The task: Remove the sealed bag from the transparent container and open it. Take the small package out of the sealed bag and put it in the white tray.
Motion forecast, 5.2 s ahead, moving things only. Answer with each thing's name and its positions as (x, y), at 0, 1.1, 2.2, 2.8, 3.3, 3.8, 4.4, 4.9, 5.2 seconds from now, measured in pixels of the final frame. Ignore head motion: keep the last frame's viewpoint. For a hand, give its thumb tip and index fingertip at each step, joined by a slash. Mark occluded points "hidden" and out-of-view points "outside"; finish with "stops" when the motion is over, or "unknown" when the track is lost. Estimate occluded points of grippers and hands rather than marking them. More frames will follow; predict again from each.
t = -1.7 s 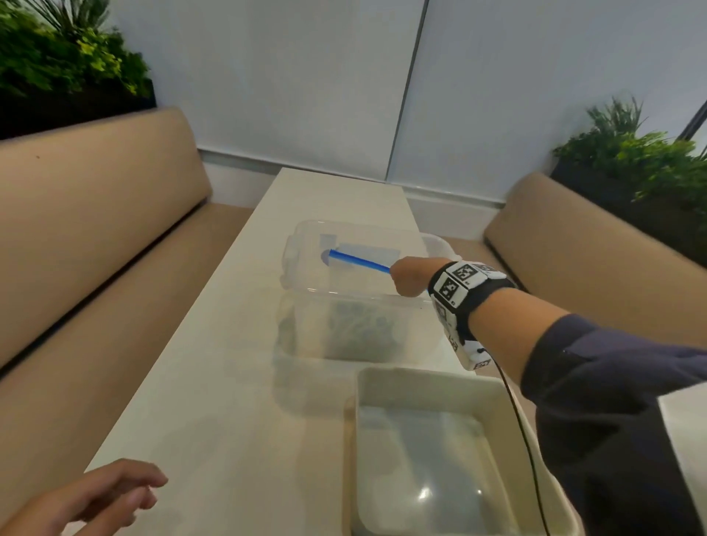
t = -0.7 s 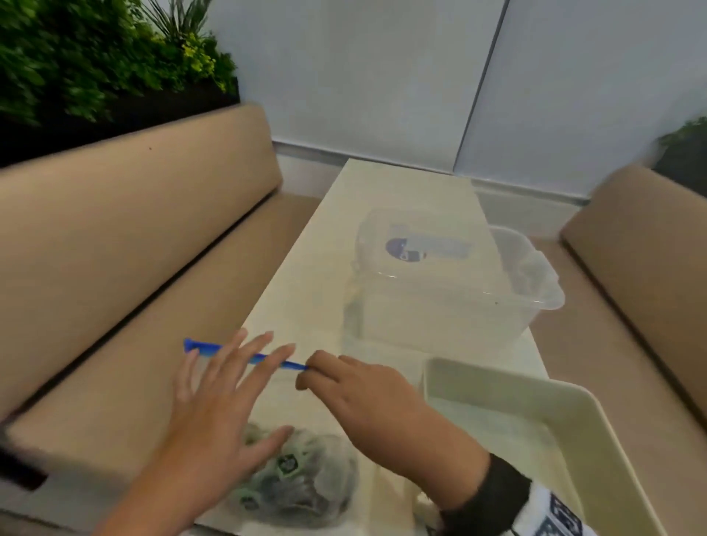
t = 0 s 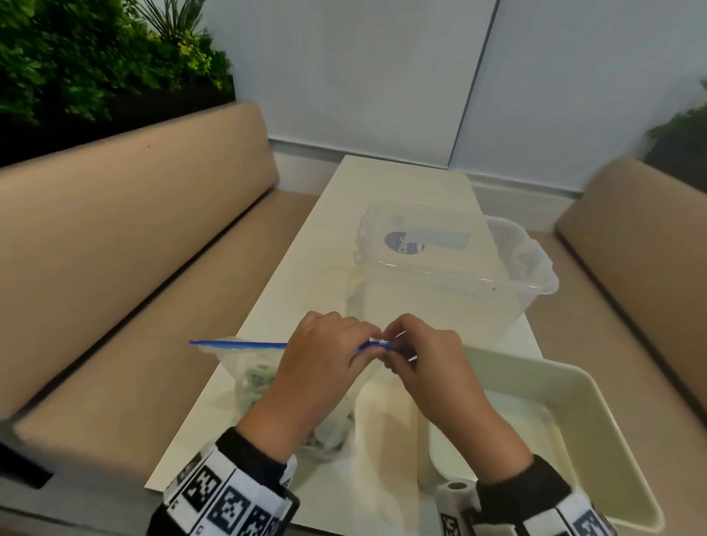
clear zip bag with blue seal: (276, 392) (321, 368) (305, 407) (293, 412) (300, 400) (282, 401) (276, 398) (283, 407) (280, 414)
left hand: (386, 348)/(382, 342) (290, 312)/(304, 305) (264, 385)/(282, 361) (267, 361)/(295, 369) (318, 392)/(298, 374) (247, 359)/(267, 346) (253, 397)/(278, 334) (276, 393)/(287, 329) (275, 388)/(277, 331)
right hand: (379, 348)/(381, 340) (358, 338)/(345, 342) (354, 396)/(347, 375) (330, 371)/(330, 375) (335, 373)/(327, 362) (309, 366)/(319, 356) (313, 379)/(311, 357) (284, 385)/(295, 387) (282, 374)/(285, 381)

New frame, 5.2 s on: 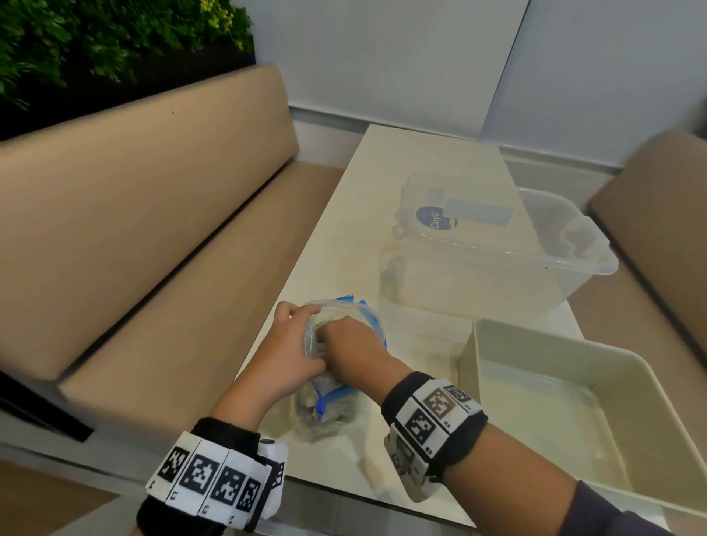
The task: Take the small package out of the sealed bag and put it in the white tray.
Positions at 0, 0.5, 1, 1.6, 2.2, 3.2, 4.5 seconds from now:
clear zip bag with blue seal: (329, 387) (344, 348) stops
small bunch of tea bags: hidden (353, 304) (470, 294) (529, 343) (514, 358) (422, 362) (473, 369)
tea bag with green tag: hidden hidden hidden hidden (653, 340) (505, 365) (603, 358)
left hand: (322, 361)/(322, 305) (305, 305)/(292, 266) (480, 318)/(479, 280) (538, 317)/(552, 331) (530, 352)/(542, 346) (428, 354)/(434, 345) (500, 353)/(497, 350)
right hand: (327, 347)/(331, 355) (349, 298)/(356, 297) (458, 284)/(458, 270) (520, 343)/(506, 315) (551, 315)/(547, 300) (514, 355)/(478, 357) (524, 350)/(514, 318)

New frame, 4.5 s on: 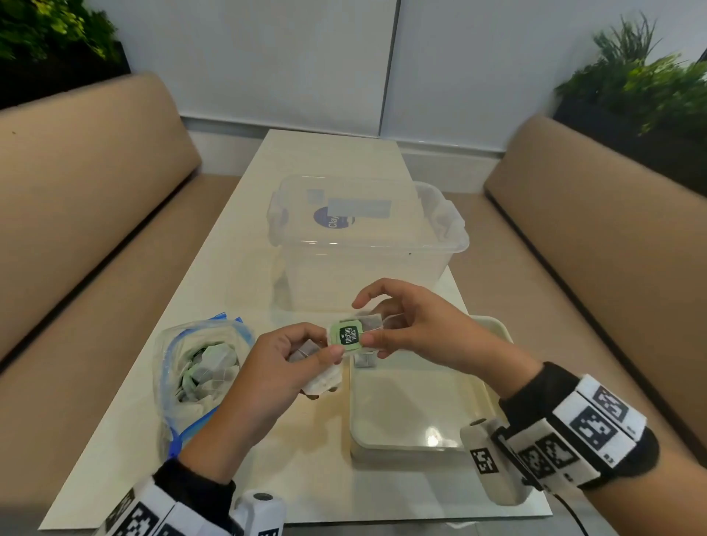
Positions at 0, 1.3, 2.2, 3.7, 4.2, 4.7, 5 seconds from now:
small bunch of tea bags: (317, 370) (325, 347) hidden hidden hidden hidden hidden
tea bag with green tag: (353, 333) (363, 293) (365, 367) (360, 360) (360, 360) hidden hidden
tea bag with green tag: hidden hidden (277, 378) (324, 302) (375, 338) (366, 373) (366, 367)
left hand: (342, 348)/(340, 346) (372, 323)/(375, 300) (277, 356)/(308, 355) (353, 340)/(348, 291) (314, 354)/(320, 348) (230, 334)/(243, 322) (207, 334)/(221, 323)
right hand: (362, 341)/(354, 311) (363, 273)/(364, 269) (391, 350)/(366, 357) (319, 281)/(316, 279) (382, 318)/(367, 325) (392, 353)/(369, 364) (392, 348)/(367, 355)

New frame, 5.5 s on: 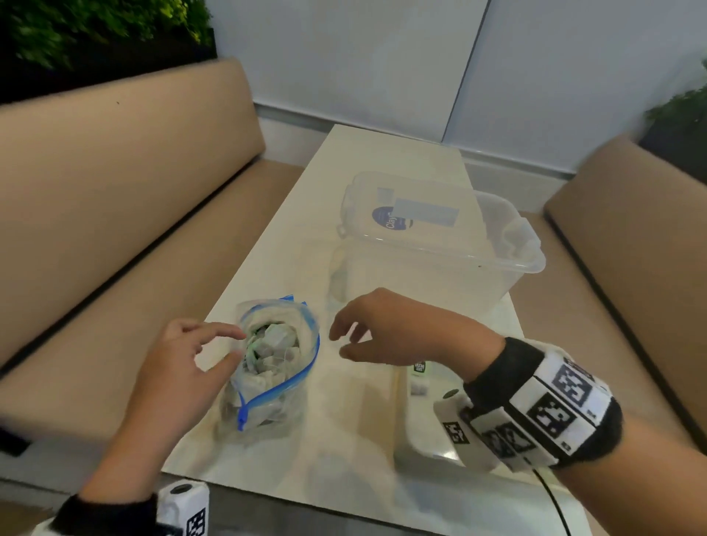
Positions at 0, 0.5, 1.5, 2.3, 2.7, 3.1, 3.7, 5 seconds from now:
clear zip bag with blue seal: (272, 365) (267, 382) (261, 383) (266, 347) stops
large bunch of tea bags: hidden hidden (263, 341) (274, 307) (257, 263) (313, 318) (390, 340) (419, 378)
left hand: (244, 351)/(252, 337) (253, 389)/(243, 331) (257, 371)/(238, 321) (204, 296)/(187, 255) (198, 240)/(254, 254) (319, 287)/(335, 275) (404, 322)/(403, 304) (443, 348)/(455, 339)
right hand: (341, 345)/(330, 333) (273, 383)/(276, 365) (275, 336)/(262, 316) (278, 309)/(273, 289) (274, 261)/(266, 244) (311, 309)/(305, 293) (420, 346)/(421, 337) (445, 295)/(435, 263)

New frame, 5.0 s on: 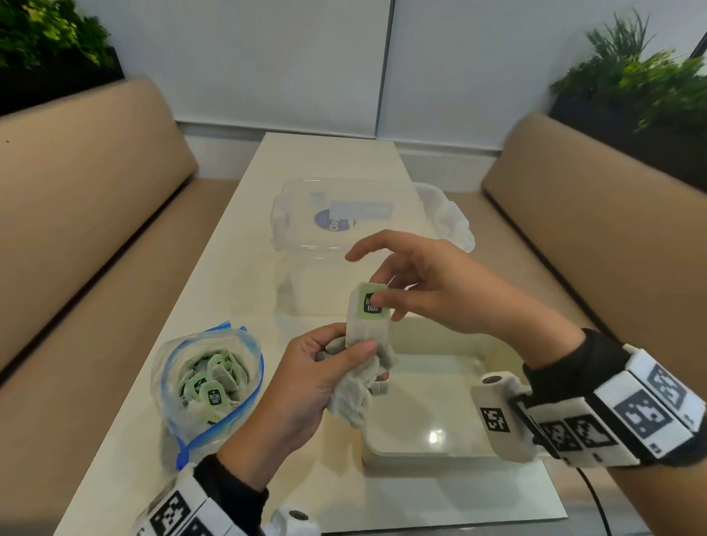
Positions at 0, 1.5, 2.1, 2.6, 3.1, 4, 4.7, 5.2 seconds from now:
large bunch of tea bags: (356, 385) (289, 381) (319, 378) (318, 391) (320, 382) (262, 379) (286, 381) (300, 384)
tea bag with green tag: (369, 313) (376, 382) (368, 380) (368, 380) (368, 380) (368, 380) hidden hidden
tea bag with green tag: hidden hidden hidden (324, 329) (334, 305) (376, 408) (375, 395) (374, 396)
left hand: (375, 349)/(386, 337) (301, 371)/(305, 334) (331, 346)/(349, 342) (348, 382)/(349, 355) (349, 359)/(348, 317) (270, 346)/(275, 335) (295, 359)/(301, 333) (309, 342)/(316, 320)
right hand: (369, 296)/(353, 267) (387, 356)/(370, 372) (341, 371)/(322, 344) (337, 321)/(344, 322) (339, 286)/(329, 290) (396, 382)/(379, 399) (390, 377)/(372, 379) (329, 391)/(304, 389)

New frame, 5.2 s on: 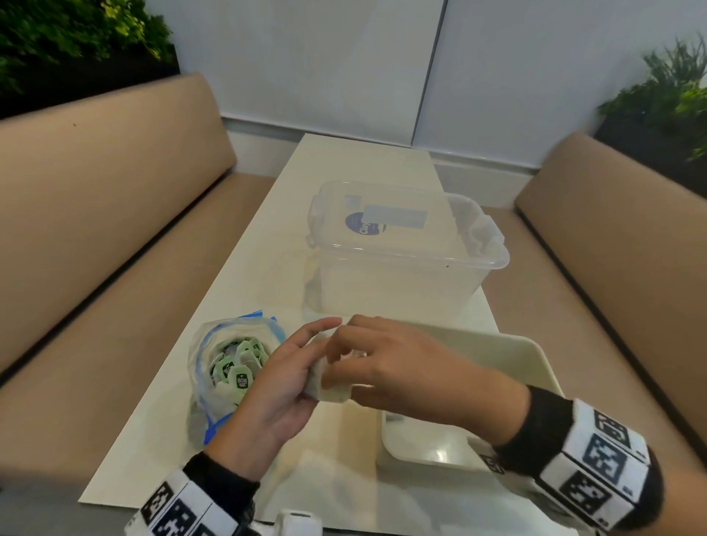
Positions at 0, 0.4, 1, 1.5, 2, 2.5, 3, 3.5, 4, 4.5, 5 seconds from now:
large bunch of tea bags: (328, 378) (339, 375) (350, 361) (302, 345) (293, 344) (317, 343) (344, 353) (343, 372) (358, 372) (357, 364) (288, 344)
tea bag with green tag: hidden (361, 330) (379, 322) (424, 394) (400, 407) stops
tea bag with green tag: hidden hidden hidden hidden hidden hidden hidden (345, 358) (355, 324) (372, 322) (401, 434)
left hand: (340, 339)/(348, 318) (344, 338)/(366, 342) (371, 336)/(374, 326) (306, 346)/(315, 326) (289, 347)/(304, 326) (311, 355)/(331, 320) (346, 337)/(367, 325) (348, 331)/(376, 342) (374, 360)/(374, 337) (368, 360)/(374, 340) (301, 357)/(300, 323)
right hand: (355, 388)/(333, 383) (350, 317)/(337, 302) (382, 300)/(377, 305) (428, 379)/(409, 385) (429, 385)/(398, 394) (419, 377)/(393, 373) (359, 347)/(336, 331) (344, 331)/(334, 334) (347, 294)/(336, 287) (384, 298)/(365, 312) (423, 399)/(401, 424)

